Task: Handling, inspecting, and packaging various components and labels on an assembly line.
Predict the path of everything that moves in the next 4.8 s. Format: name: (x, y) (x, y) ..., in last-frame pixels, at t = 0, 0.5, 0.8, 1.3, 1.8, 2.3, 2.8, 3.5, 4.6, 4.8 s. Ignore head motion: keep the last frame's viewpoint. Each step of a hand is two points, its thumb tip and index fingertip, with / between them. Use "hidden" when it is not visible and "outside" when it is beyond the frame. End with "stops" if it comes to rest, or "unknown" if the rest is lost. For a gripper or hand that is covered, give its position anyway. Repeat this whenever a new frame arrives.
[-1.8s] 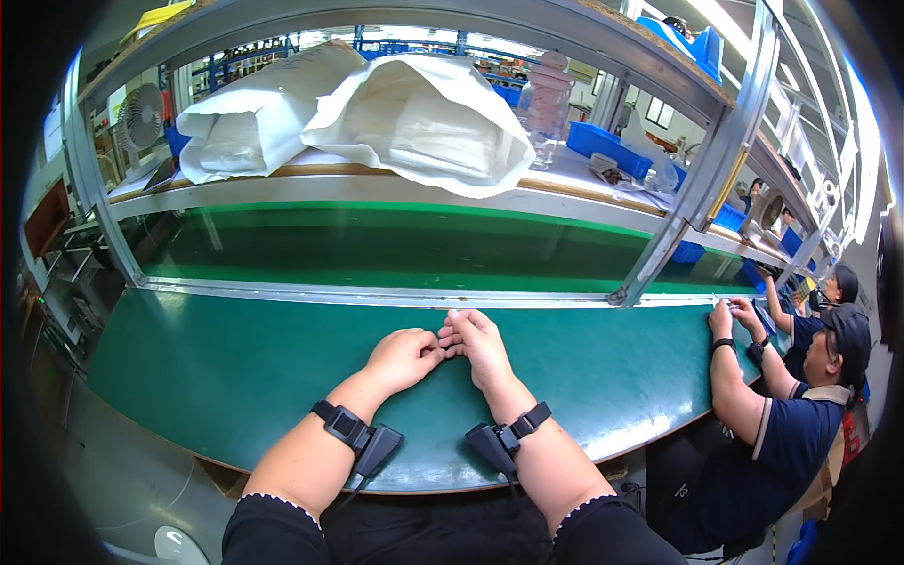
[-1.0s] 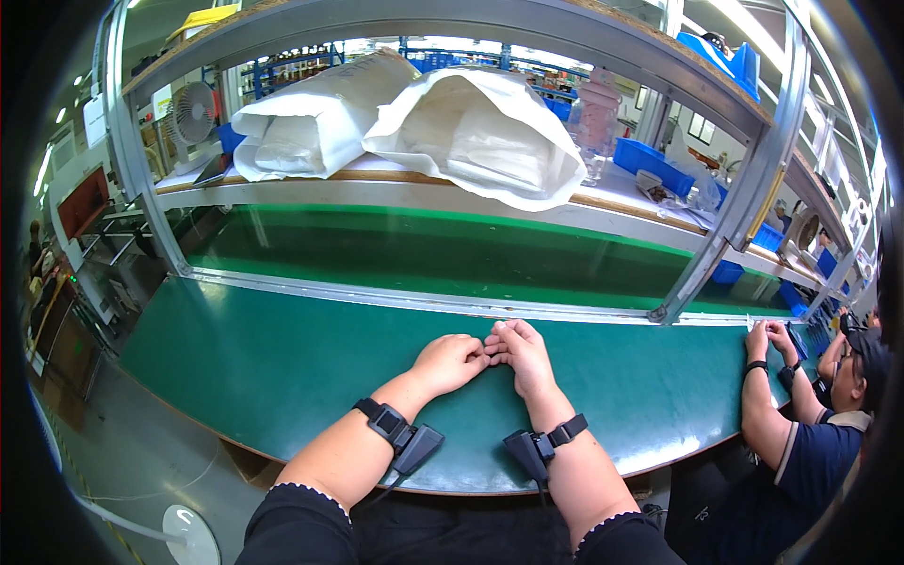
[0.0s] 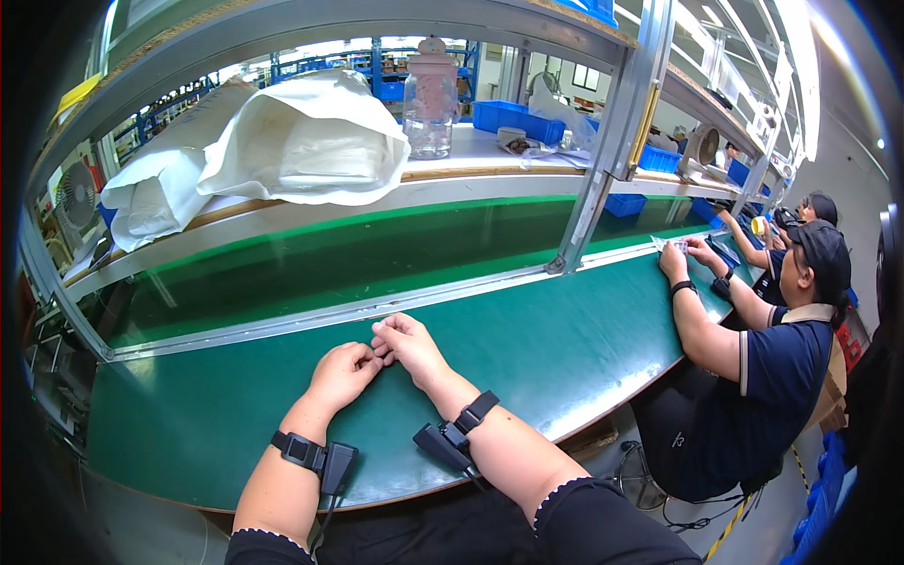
left hand: (380, 366)/(371, 366) (379, 366)/(369, 367) (379, 366)/(371, 367) (378, 366)/(371, 367) (379, 366)/(371, 367) (382, 359)/(376, 364) (386, 355)/(381, 361) (393, 363)/(400, 362) (365, 375)/(354, 350) (363, 386)/(345, 351)
right hand: (376, 324)/(376, 331) (373, 327)/(373, 334) (375, 327)/(376, 334) (375, 326)/(376, 333) (386, 318)/(394, 301) (531, 169)/(532, 155) (603, 222)/(599, 215) unknown

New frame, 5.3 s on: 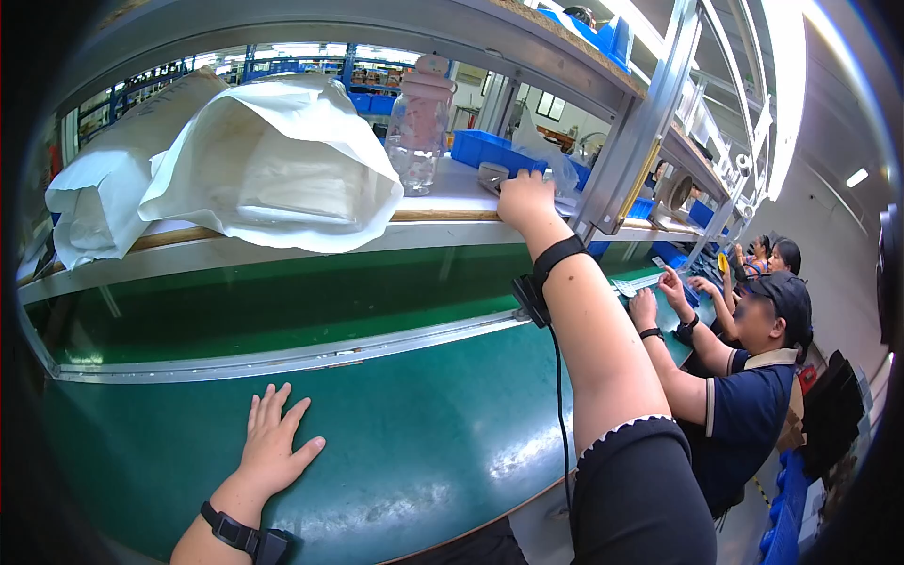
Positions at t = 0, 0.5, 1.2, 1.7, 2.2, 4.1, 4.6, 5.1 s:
right hand: (510, 197)/(510, 193) (508, 193)/(508, 190) (503, 190)/(500, 185) (520, 194)/(520, 190) outside (460, 201)/(461, 204) outside (505, 181)/(506, 164)

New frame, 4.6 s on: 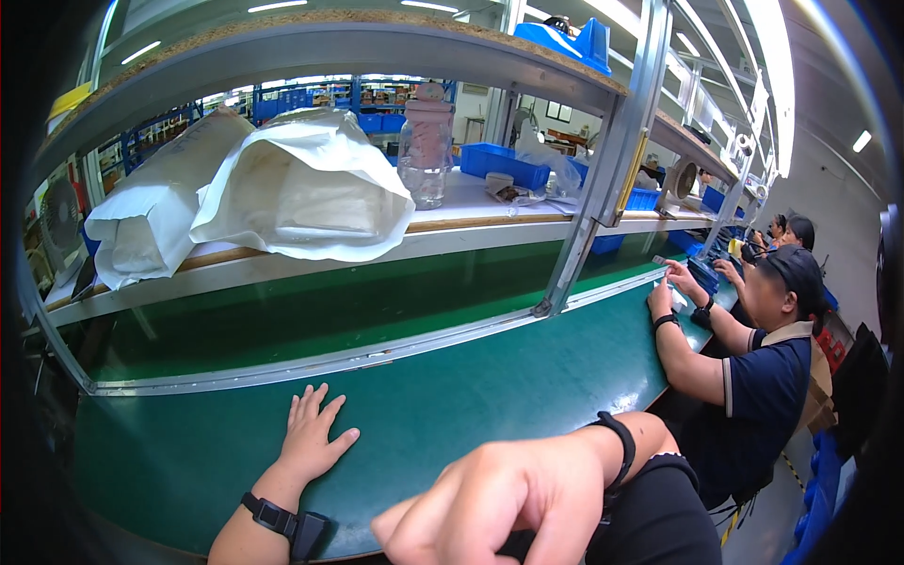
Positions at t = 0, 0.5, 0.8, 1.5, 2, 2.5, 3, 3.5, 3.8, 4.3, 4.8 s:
right hand: outside (504, 188)/(504, 173) (518, 202)/(512, 197) (517, 205)/(513, 203) (520, 205)/(520, 200) (474, 235)/(456, 242) outside (636, 483)/(617, 466) (737, 447)/(735, 453) (810, 330)/(805, 341) outside/(534, 541)

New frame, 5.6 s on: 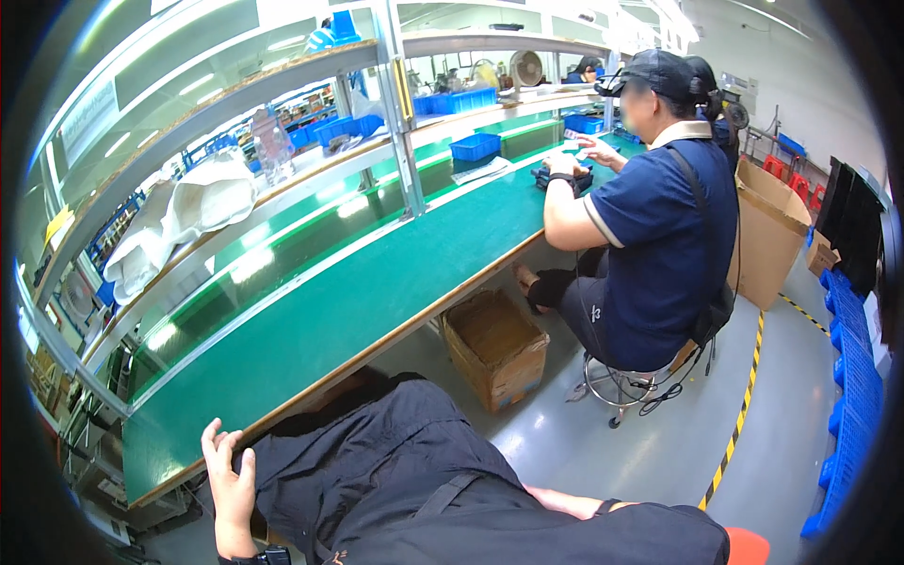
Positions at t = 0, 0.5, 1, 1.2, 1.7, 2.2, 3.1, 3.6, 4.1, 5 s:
left hand: (249, 459)/(240, 439) (252, 397)/(248, 384) (294, 323)/(296, 316) (303, 318)/(309, 318) (308, 329)/(313, 331) (304, 331)/(311, 333) (309, 329)/(315, 330) (317, 324)/(323, 325) (305, 325)/(311, 326) (271, 367)/(267, 361)
right hand: (497, 452)/(505, 463) (486, 396)/(507, 390) (352, 467)/(351, 463) (356, 465)/(354, 466) (350, 469)/(352, 470) (392, 476)/(392, 471) (397, 477)/(393, 471) (396, 436)/(400, 429) (491, 364)/(492, 366) (219, 191)/(213, 182)

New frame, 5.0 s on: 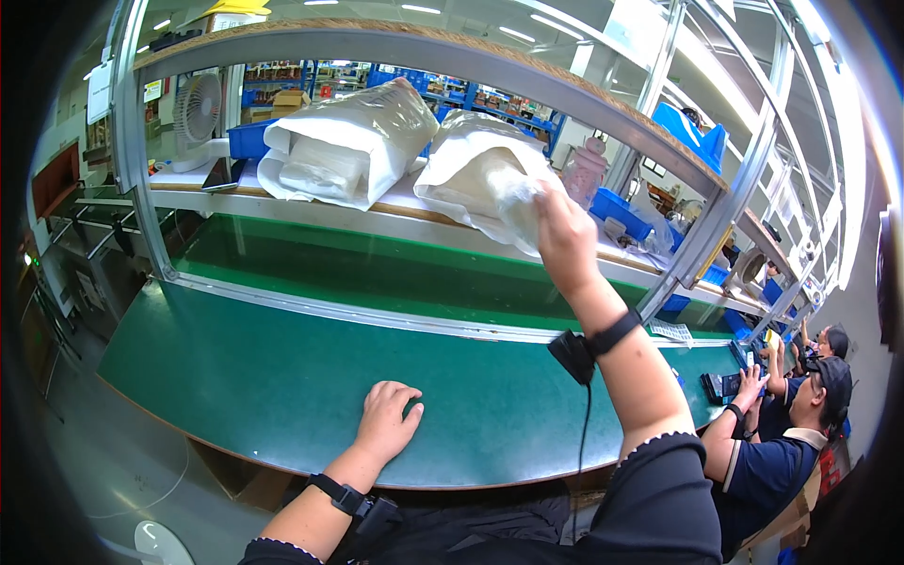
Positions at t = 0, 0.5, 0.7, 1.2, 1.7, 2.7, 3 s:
clear-wrapped pack of white plastic bags: (517, 201) (565, 375) (558, 357) (569, 367) stops
left hand: (420, 408)/(417, 397) (414, 411)/(413, 403) (411, 409)/(413, 401) (489, 220)/(499, 206) (465, 173)/(452, 146) (461, 182)/(486, 151) (448, 175)/(467, 149)
right hand: (539, 205)/(539, 187) (596, 350)/(591, 341) (593, 375)/(581, 366) (506, 458)/(503, 439) (478, 413)/(480, 406) (465, 421)/(462, 416) (464, 419)/(462, 416)

